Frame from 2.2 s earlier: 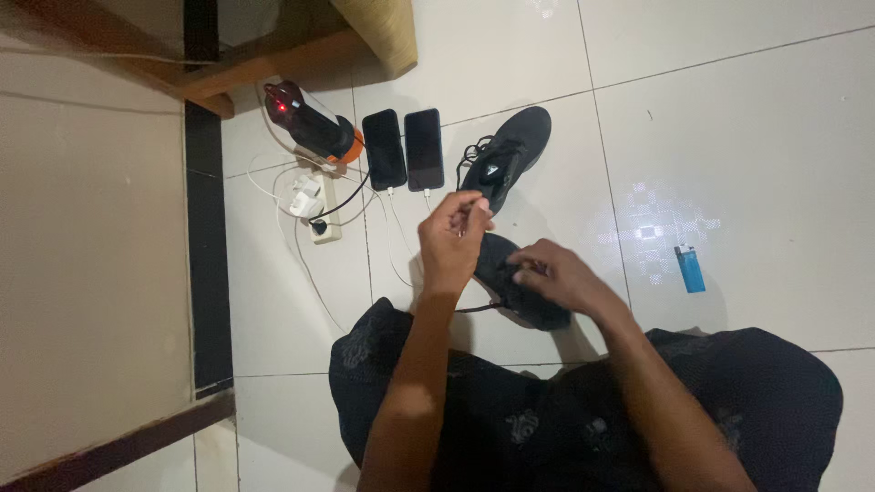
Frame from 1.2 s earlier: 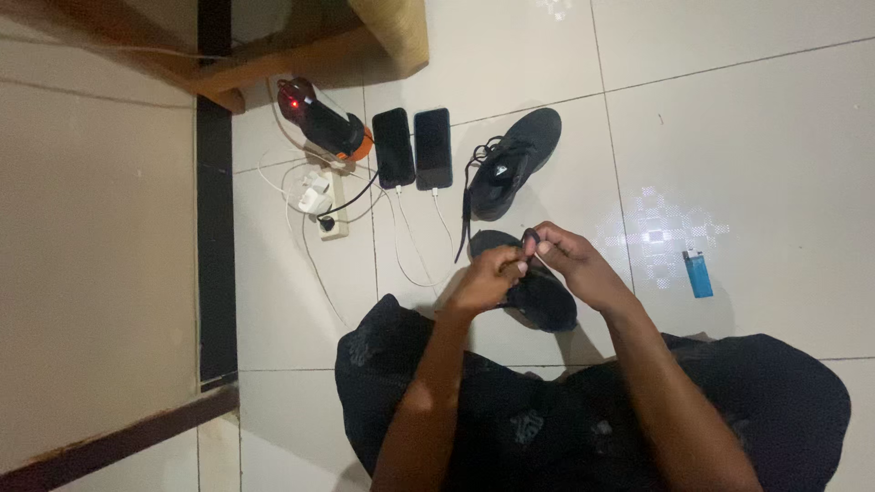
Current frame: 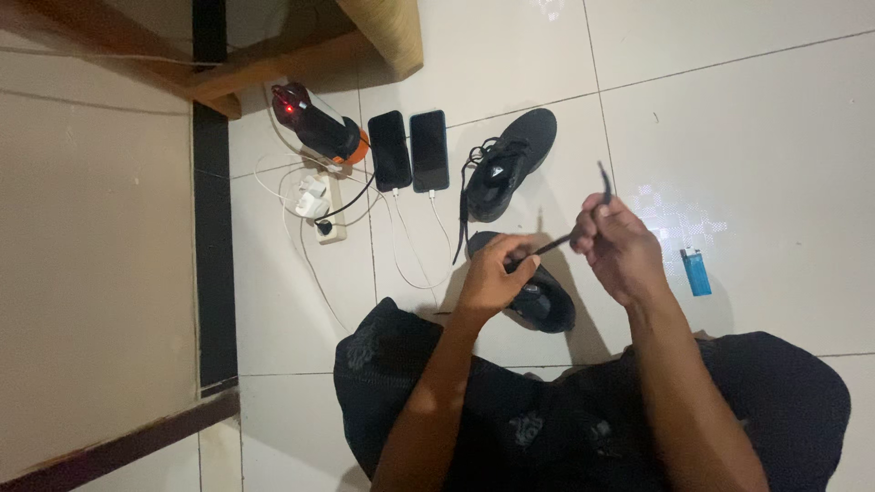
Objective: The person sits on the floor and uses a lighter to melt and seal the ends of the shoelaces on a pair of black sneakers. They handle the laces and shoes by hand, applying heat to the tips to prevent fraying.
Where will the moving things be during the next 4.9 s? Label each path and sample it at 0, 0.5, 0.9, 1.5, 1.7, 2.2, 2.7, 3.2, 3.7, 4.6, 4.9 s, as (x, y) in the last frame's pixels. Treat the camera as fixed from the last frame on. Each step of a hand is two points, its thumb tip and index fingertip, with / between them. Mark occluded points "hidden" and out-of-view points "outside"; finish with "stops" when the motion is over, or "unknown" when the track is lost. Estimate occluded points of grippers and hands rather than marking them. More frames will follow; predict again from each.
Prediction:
black shoelace: (567, 236) (518, 247) (512, 241) (529, 255) (527, 271) (538, 266) (540, 265) (538, 264) (537, 263) (532, 266) (538, 255)
left hand: (538, 256)/(533, 237) (514, 233)/(526, 227) (507, 235)/(513, 230) (526, 256)/(524, 252) (522, 270)/(520, 265) (529, 272)/(527, 271) (530, 270)/(526, 273) (530, 274)/(524, 275) (531, 271)/(526, 272) (516, 281)/(518, 275) (514, 280)/(513, 265)
right hand: (599, 206)/(586, 211) (517, 263)/(514, 282) (519, 268)/(514, 272) (537, 246)/(538, 249) (545, 282)/(552, 269) (552, 266)/(557, 273) (551, 269)/(556, 275) (548, 271)/(551, 273) (543, 263)/(543, 264) (534, 268)/(536, 265) (545, 255)/(549, 261)

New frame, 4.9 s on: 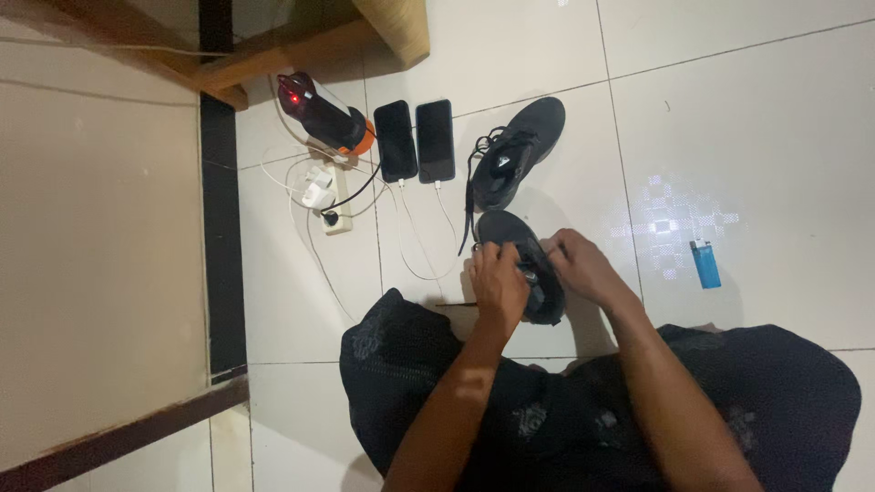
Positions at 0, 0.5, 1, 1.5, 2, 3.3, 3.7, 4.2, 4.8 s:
black sneaker: (526, 268) (529, 264) (527, 264) (525, 263) (527, 263) (544, 252) (544, 257) (542, 262) (553, 266)
black shoelace: (541, 247) (617, 224) (562, 233) (576, 234) (562, 236) (606, 236) (556, 254) (549, 266) (603, 254)
left hand: (517, 272)/(516, 257) (520, 268)/(493, 243) (521, 272)/(501, 264) (520, 270)/(501, 259) (515, 277)/(510, 284) (547, 276)/(550, 267) (543, 273)/(547, 262) (531, 285)/(528, 244) (545, 282)/(550, 268)
right hand: (549, 247)/(554, 253) (694, 196)/(681, 205) (598, 232)/(593, 211) (586, 240)/(587, 236) (554, 253)/(550, 248) (612, 218)/(599, 203) (558, 284)/(547, 242) (550, 282)/(549, 264) (601, 219)/(587, 221)

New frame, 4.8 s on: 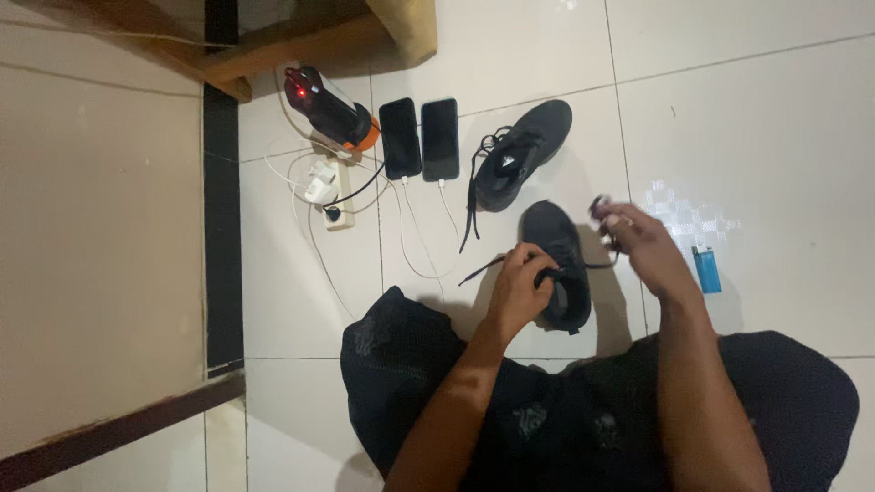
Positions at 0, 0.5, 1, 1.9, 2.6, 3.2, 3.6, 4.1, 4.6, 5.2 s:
black sneaker: (556, 265) (557, 254) (557, 255) (553, 252) (554, 252) (546, 251) stops
black shoelace: (607, 254) (627, 231) (649, 243) (533, 260) (534, 262) (537, 259) (505, 251) (480, 268) (491, 266) (518, 270)
left hand: (549, 280)/(553, 267) (546, 274)/(554, 250) (542, 277)/(542, 251) (526, 269)/(525, 265) (529, 265)/(531, 260) (510, 261)/(512, 263) (478, 248)/(487, 252) (409, 249)/(411, 248) (526, 267)/(526, 261) (524, 262)/(525, 287)
right hand: (606, 219)/(592, 220) (691, 189)/(687, 183) (720, 187)/(749, 176) (548, 265)/(546, 258) (548, 270)/(549, 259) (562, 278)/(565, 243) (567, 281)/(577, 228) (568, 275)/(584, 233) (569, 274)/(582, 240) (577, 281)/(565, 266)

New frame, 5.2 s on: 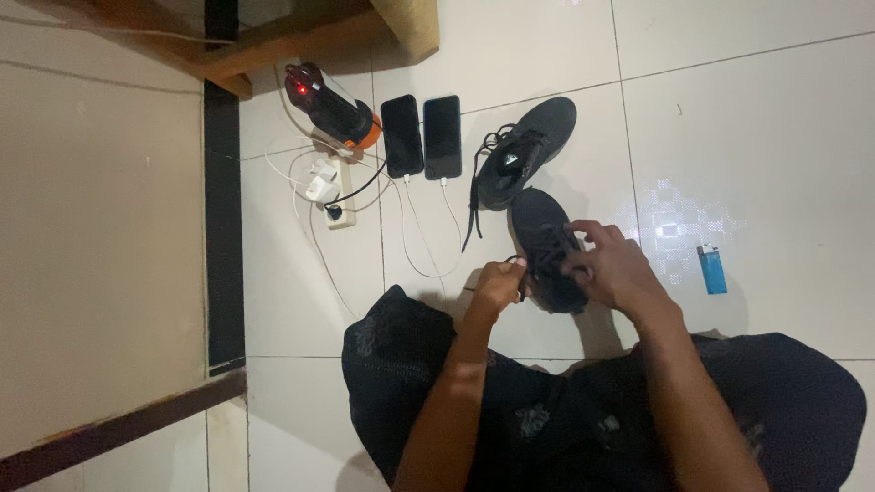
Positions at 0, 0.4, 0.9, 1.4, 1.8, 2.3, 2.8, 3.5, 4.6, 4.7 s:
black sneaker: (547, 251) (544, 248) (541, 255) (540, 254) (539, 250) (558, 249) (557, 248) (554, 248) (573, 268) (561, 273)
black shoelace: (518, 269) (513, 260) (515, 265) (511, 265) (486, 257) (509, 261) (509, 261) (528, 271) (642, 221) (635, 241)
left hand: (524, 261)/(525, 287) (523, 256)/(524, 254) (507, 246)/(504, 232) (500, 246)/(502, 238) (547, 282)/(543, 243) (517, 262)/(511, 253) (547, 264)/(543, 261) (499, 234)/(499, 228) (570, 315)/(526, 271) (569, 316)/(535, 289)
right hand: (578, 281)/(566, 266) (564, 267)/(560, 262) (573, 263)/(551, 251) (566, 272)/(554, 252) (568, 263)/(552, 252) (580, 252)/(567, 244) (576, 257)/(569, 245) (563, 245)/(557, 240) (653, 199)/(634, 198) (650, 200)/(635, 197)

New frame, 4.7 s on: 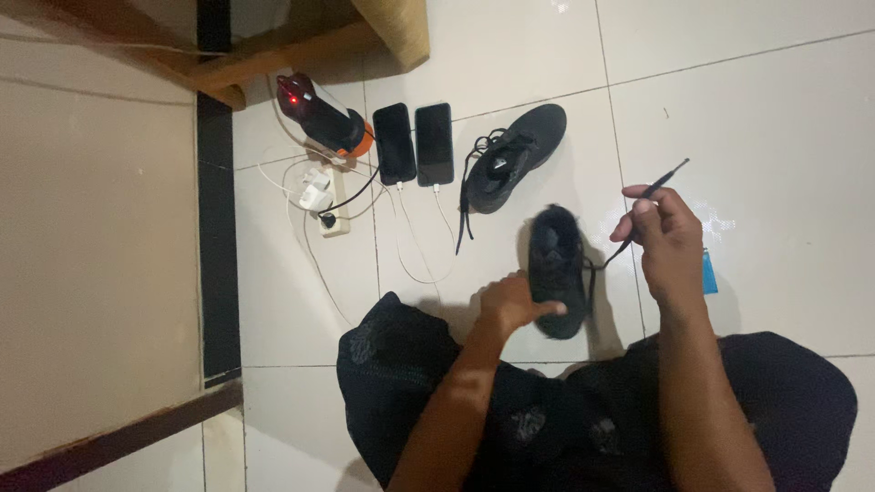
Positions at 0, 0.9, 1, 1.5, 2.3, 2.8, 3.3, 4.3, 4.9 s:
black shoelace: (626, 239) (544, 241) (542, 241) (546, 245) (548, 240) (545, 241) (565, 247) (552, 244) (551, 242)
blue lighter: (708, 273) (708, 273) (708, 273) (708, 273) (708, 273) (708, 273) (695, 255) hidden (580, 234)
left hand: (565, 315)/(531, 289) (530, 241)/(539, 230) (528, 240)/(535, 230) (536, 241)/(534, 243) (542, 246)/(544, 237) (532, 241)/(539, 240) (543, 246)/(547, 240) (545, 242)/(545, 236) (542, 242)/(542, 233)
right hand: (640, 198)/(625, 195) (556, 243)/(550, 246) (551, 245)/(546, 248) (561, 243)/(561, 242) (551, 244)/(545, 245) (557, 245)/(554, 249) (650, 233)/(682, 225) (584, 221)/(580, 229) (579, 222)/(566, 225)

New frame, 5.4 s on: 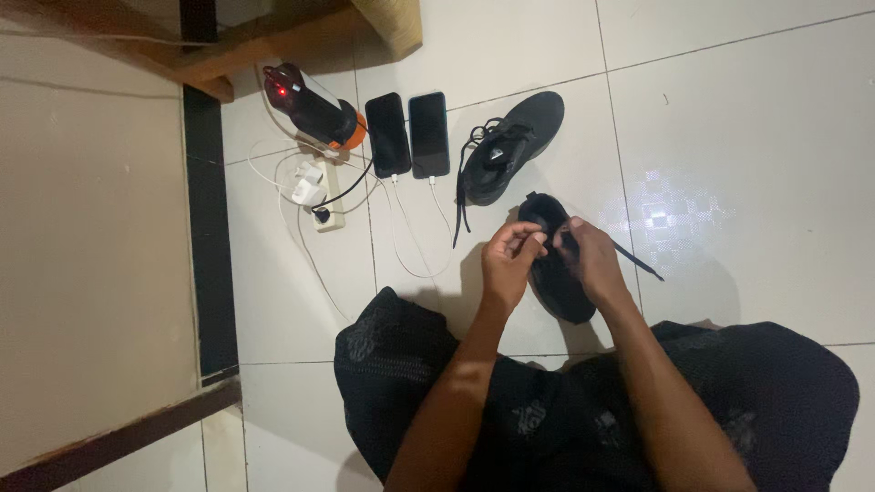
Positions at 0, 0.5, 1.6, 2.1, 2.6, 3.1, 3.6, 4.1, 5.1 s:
blue lighter: (570, 241) (572, 246) (595, 234) (608, 227) (579, 246) (571, 244) (573, 247) (574, 245) (593, 233)
left hand: (541, 237)/(540, 229) (549, 241)/(550, 232) (546, 240)/(548, 234) (548, 239)/(551, 235) (548, 242)/(548, 235) (549, 242)/(548, 236) (547, 242)/(549, 234) (550, 241)/(552, 239) (549, 241)/(552, 251)
right hand: (576, 219)/(559, 244) (579, 229)/(561, 249) (568, 231)/(567, 225) (587, 217)/(578, 226) (580, 227)/(570, 239) (583, 226)/(566, 241) (580, 228)/(566, 243) (579, 225)/(567, 241) (567, 235)/(568, 231)

